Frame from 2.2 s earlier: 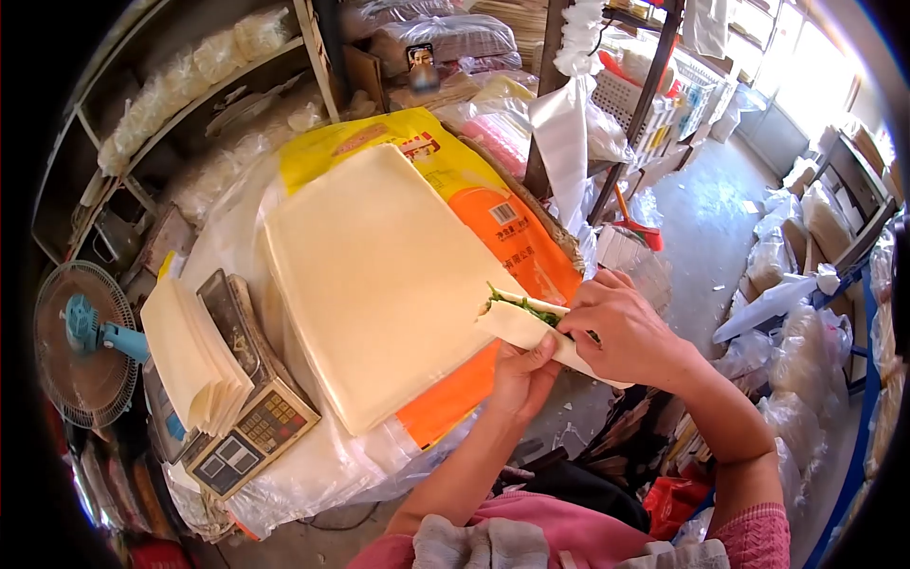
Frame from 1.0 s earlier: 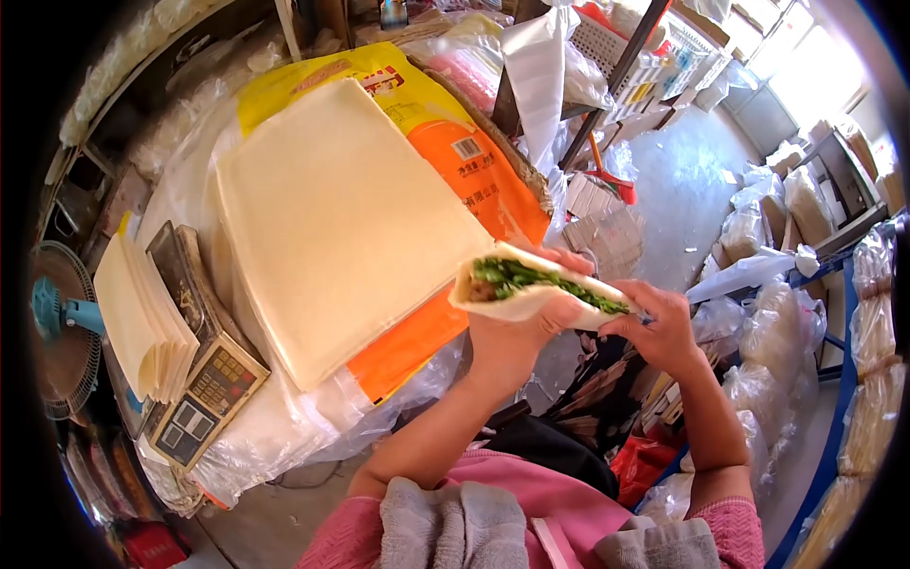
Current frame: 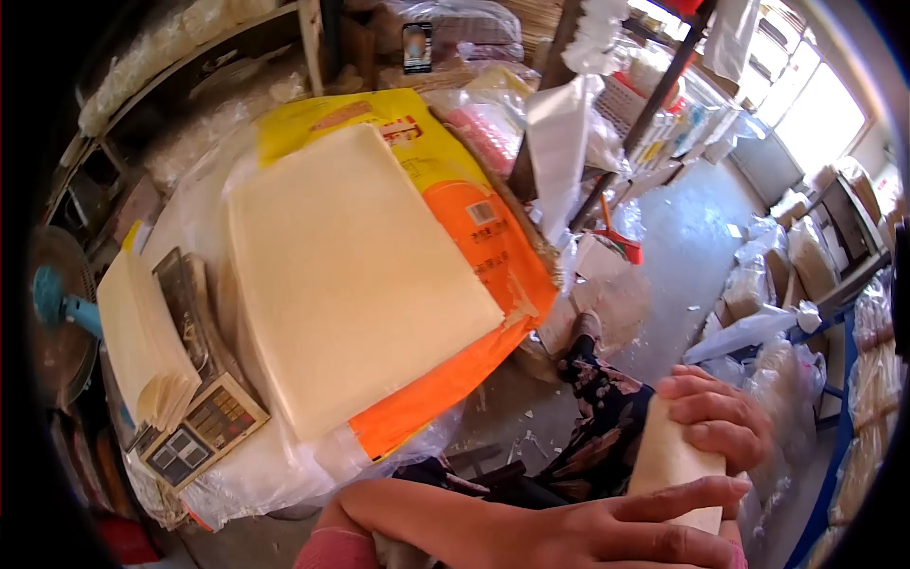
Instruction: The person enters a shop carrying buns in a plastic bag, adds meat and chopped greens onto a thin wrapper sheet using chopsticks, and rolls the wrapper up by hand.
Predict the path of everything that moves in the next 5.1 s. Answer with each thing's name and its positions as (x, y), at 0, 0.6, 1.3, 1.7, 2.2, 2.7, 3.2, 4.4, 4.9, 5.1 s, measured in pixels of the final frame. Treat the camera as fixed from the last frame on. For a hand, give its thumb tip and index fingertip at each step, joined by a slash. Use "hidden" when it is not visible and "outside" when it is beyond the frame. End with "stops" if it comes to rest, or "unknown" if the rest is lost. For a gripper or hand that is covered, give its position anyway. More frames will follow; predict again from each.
rolled wrap filled with greens: (675, 477) (683, 456) (688, 456) (709, 446) (721, 453) (706, 456) (680, 441) (703, 420) (713, 403) (714, 397)
left hand: outside outside (739, 535)/(743, 538) outside outside outside (700, 562)/(698, 566) (684, 504)/(681, 503) (737, 499)/(738, 493) (750, 496)/(750, 482)
right hand: (679, 452)/(695, 430) (686, 440)/(680, 412) (670, 434)/(696, 410) (762, 499)/(717, 387) (754, 521)/(728, 411) (708, 478)/(700, 397) (673, 402)/(667, 388) (698, 414)/(699, 374) (710, 418)/(705, 373) (704, 401)/(702, 371)

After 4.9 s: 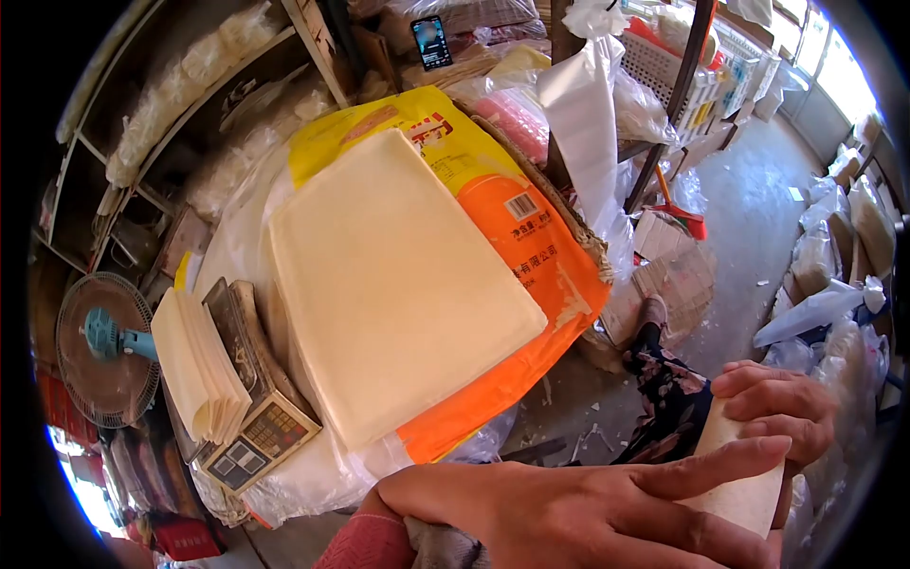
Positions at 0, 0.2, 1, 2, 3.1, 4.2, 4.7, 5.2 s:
rolled wrap filled with greens: (732, 486) (734, 480) (597, 357) (580, 418) (578, 406) (576, 413) stops
left hand: outside outside (601, 363)/(600, 338) (575, 422)/(581, 384) stops
right hand: (736, 488)/(743, 427) (733, 467)/(738, 426) (653, 406)/(652, 359) (683, 351)/(680, 350) (681, 355)/(681, 350) (687, 354)/(686, 347) stops

